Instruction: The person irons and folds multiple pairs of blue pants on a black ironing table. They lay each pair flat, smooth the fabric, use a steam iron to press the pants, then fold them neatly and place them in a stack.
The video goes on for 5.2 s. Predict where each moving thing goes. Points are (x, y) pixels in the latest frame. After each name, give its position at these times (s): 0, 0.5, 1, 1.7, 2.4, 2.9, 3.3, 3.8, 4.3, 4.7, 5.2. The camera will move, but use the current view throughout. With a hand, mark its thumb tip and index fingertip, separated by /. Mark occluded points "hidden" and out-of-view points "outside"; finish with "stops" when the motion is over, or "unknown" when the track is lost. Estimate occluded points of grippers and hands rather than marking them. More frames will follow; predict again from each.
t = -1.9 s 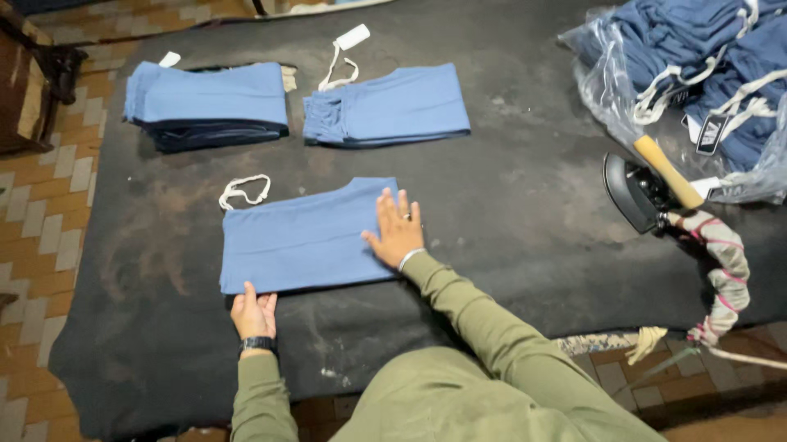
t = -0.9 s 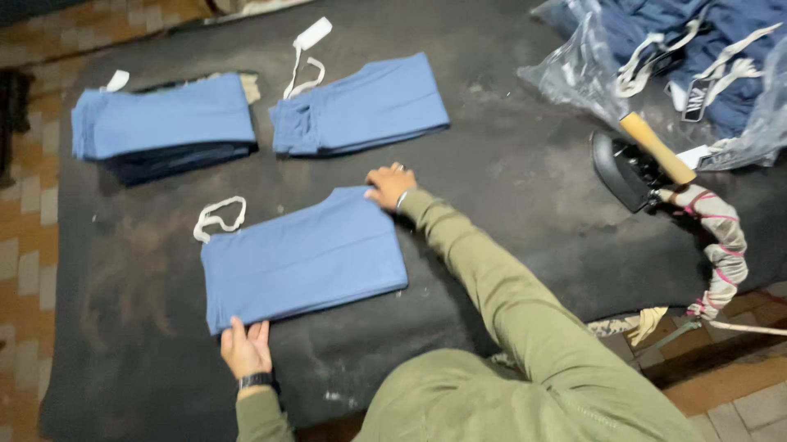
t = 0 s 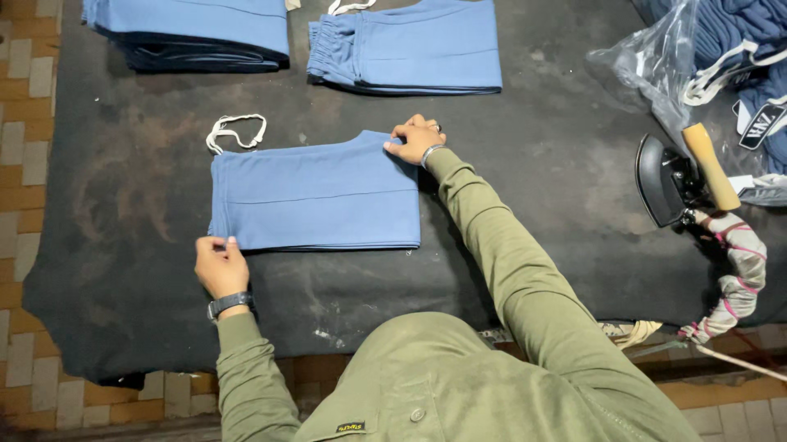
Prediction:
folded blue drawstring pants: (317, 198) (310, 197) (313, 197) (316, 192) (393, 198) (407, 11) (404, 40) stops
clear plastic bag of blue pants: (719, 80) (719, 80) (719, 80) (719, 80) (719, 80) (719, 80) (719, 80) (719, 80) (719, 80) (719, 80) outside
left hand: (229, 236)/(217, 242) (220, 234)/(204, 236) (220, 232)/(204, 235) (226, 249)/(218, 246) (310, 175)/(300, 156) (320, 37)/(290, 31) (319, 62)/(297, 60) (338, 223)/(299, 200) (418, 247)/(415, 218) (422, 251)/(417, 230) (417, 249)/(411, 233)
right hand: (383, 148)/(391, 140) (385, 142)/(397, 130) (373, 186)/(393, 150) (401, 231)/(400, 221) (520, 190)/(512, 198) (502, 66)/(503, 65) (489, 82)/(492, 82) (474, 265)/(481, 250) (470, 277)/(472, 249) (482, 291)/(485, 272) (751, 171)/(761, 160)

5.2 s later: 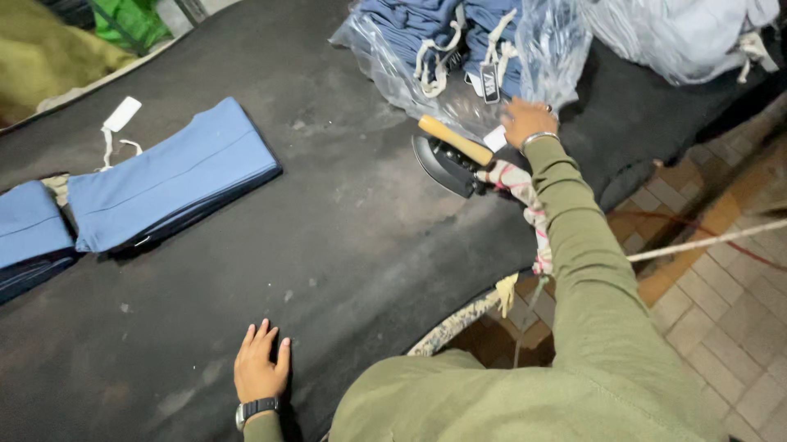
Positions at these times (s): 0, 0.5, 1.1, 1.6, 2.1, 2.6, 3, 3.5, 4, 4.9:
blue elastic-waist drawstring pants: hidden (532, 41) (532, 41) (532, 41) (532, 41) (525, 55) (556, 42) (585, 20) (306, 308) (261, 325)
clear plastic bag of blue pants: (467, 49) (489, 49) (488, 71) (499, 77) (481, 140) stops
left hand: (285, 340)/(275, 328) (281, 343)/(271, 333) (268, 347)/(263, 339) (266, 345)/(262, 338) (267, 341)/(261, 334) (268, 342)/(263, 335) (268, 329)/(256, 318) (278, 306)/(246, 288) (224, 356)/(251, 329) (219, 341)/(207, 327)
right hand: (500, 119)/(502, 107) (585, 132)/(598, 130) (589, 189)/(604, 187) (575, 197)/(575, 177) (510, 86)/(532, 48) (536, 51)/(563, 40) (523, 59)/(562, 61) (536, 19)/(560, 16) (312, 410)/(285, 381) (378, 332)/(373, 307)

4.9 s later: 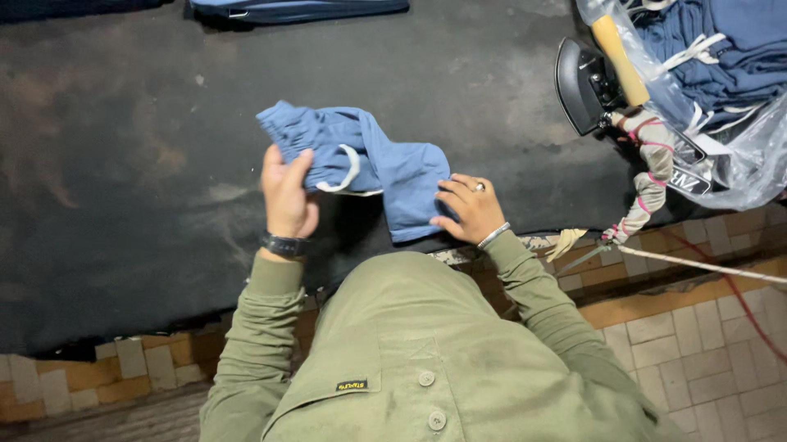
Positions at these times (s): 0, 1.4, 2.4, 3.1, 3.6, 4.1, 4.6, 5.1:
blue elastic-waist drawstring pants: (363, 153) (355, 118) (349, 121) (378, 120) (380, 118) (374, 117) stops
steam iron with wooden handle: (594, 80) (594, 80) (594, 80) (594, 80) (587, 79) (483, 106) (457, 89) (421, 107)
left hand: (308, 152)/(299, 133) (333, 169)/(324, 158) (333, 166)/(318, 152) (367, 174)/(361, 172) (256, 155)/(237, 148) (272, 142)/(258, 134) (271, 139)/(263, 137) (274, 139)/(256, 137)
right hand: (436, 220)/(442, 196) (472, 125)/(490, 127) (462, 101)/(476, 92) (457, 119)/(465, 85) (586, 82)/(625, 61) (484, 102)/(499, 78) (463, 80)/(487, 81) (422, 91)/(444, 90)

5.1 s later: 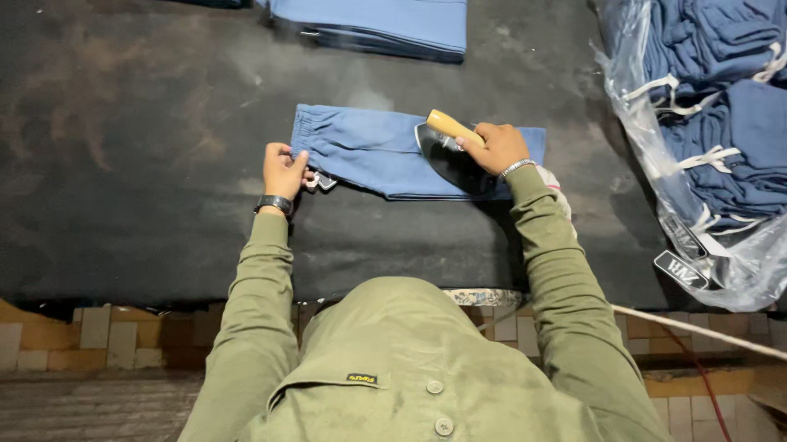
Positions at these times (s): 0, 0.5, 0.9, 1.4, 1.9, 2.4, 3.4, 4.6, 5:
blue elastic-waist drawstring pants: (406, 156) (414, 158) (434, 146) (413, 157) (417, 143) (416, 157) (405, 85) (411, 148) (405, 159)
steam iron with wooden handle: (455, 153) (380, 147) (352, 140) (542, 160) (421, 176) (520, 184) (613, 195) stops
left hand: (312, 151)/(296, 145) (308, 147)/(293, 145) (309, 151)/(295, 148) (307, 152)/(292, 147) (307, 151)/(292, 147) (281, 142)/(273, 142) (253, 101)/(257, 90) (303, 140)/(282, 141) (298, 161)/(275, 147)
right hand: (459, 140)/(478, 143) (382, 143)/(401, 136) (350, 130)/(371, 121) (545, 146)/(568, 153) (421, 180)/(444, 170) (521, 212)/(534, 170) (552, 145)/(552, 138) (520, 182)/(538, 190) (519, 181)/(545, 169)

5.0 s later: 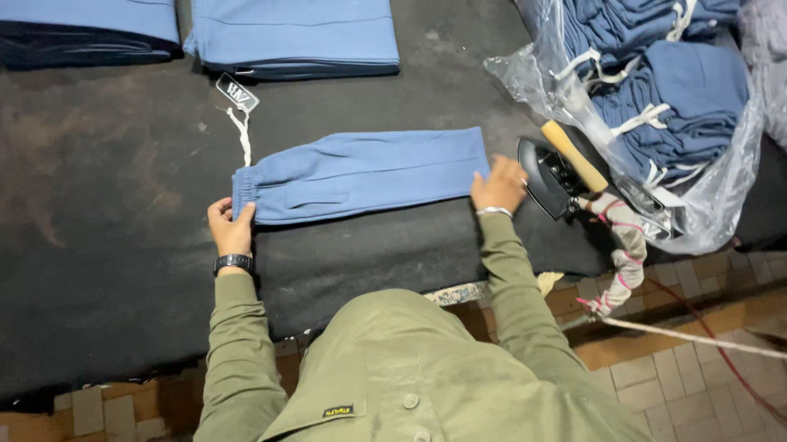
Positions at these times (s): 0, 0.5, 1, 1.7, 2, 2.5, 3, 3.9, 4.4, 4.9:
blue elastic-waist drawstring pants: (363, 174) (360, 174) (347, 180) (357, 173) (357, 173) (344, 177) (349, 174) (361, 167) stops
steam iron with wooden handle: (556, 169) (556, 169) (538, 167) (405, 153) (410, 149) (365, 163) (340, 139) (408, 155) (506, 137) (521, 145)
left hand: (254, 198)/(229, 189) (237, 201)/(220, 196) (227, 200)/(223, 197) (238, 193)/(230, 185) (241, 189)/(229, 182) (244, 197)/(229, 190) (248, 198)/(235, 185) (226, 198)/(196, 191) (375, 213)/(366, 182) (404, 199)/(394, 173)
right hand: (474, 174)/(496, 158) (482, 164)/(500, 130) (545, 169)/(553, 148) (406, 156)/(415, 138) (413, 153)/(431, 137) (358, 153)/(380, 145) (351, 137)/(366, 123) (412, 157)/(424, 134) (514, 132)/(531, 115) (462, 163)/(473, 152)

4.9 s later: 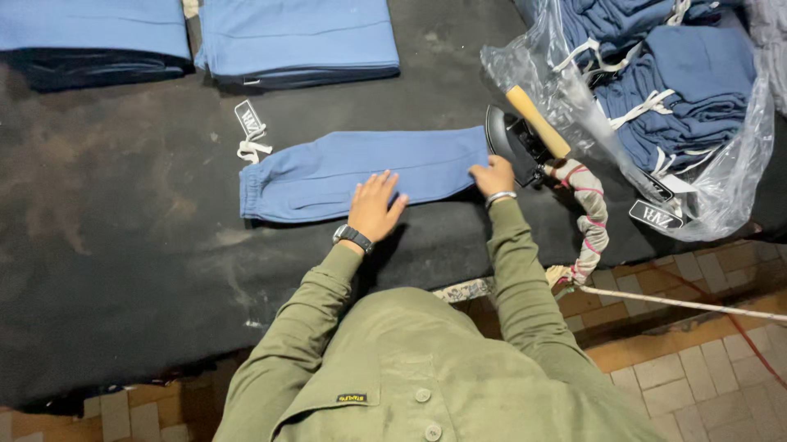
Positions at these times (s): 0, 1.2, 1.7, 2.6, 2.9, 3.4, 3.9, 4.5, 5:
blue elastic-waist drawstring pants: (366, 169) (332, 174) (332, 178) (298, 25) (299, 29) (301, 36) stops
blue elastic-waist drawstring pants: (682, 80) (682, 80) (682, 80) (682, 80) (682, 80) (682, 80) (691, 93) (686, 82) (597, 69)
left hand: (409, 197)/(398, 172) (356, 184)/(353, 169) (274, 195)/(262, 189) (198, 33)/(169, 21) (228, 48)/(200, 52) (221, 77)/(217, 98) (314, 233)/(298, 218) (366, 224)/(352, 207) (352, 223)/(344, 205)
right hand: (466, 160)/(478, 149) (398, 207)/(411, 165) (378, 199)/(380, 166) (393, 50)/(396, 46) (372, 48)/(373, 33) (385, 78)/(396, 47) (681, 138)/(708, 134) (664, 113)/(688, 98) (556, 131)/(566, 133)

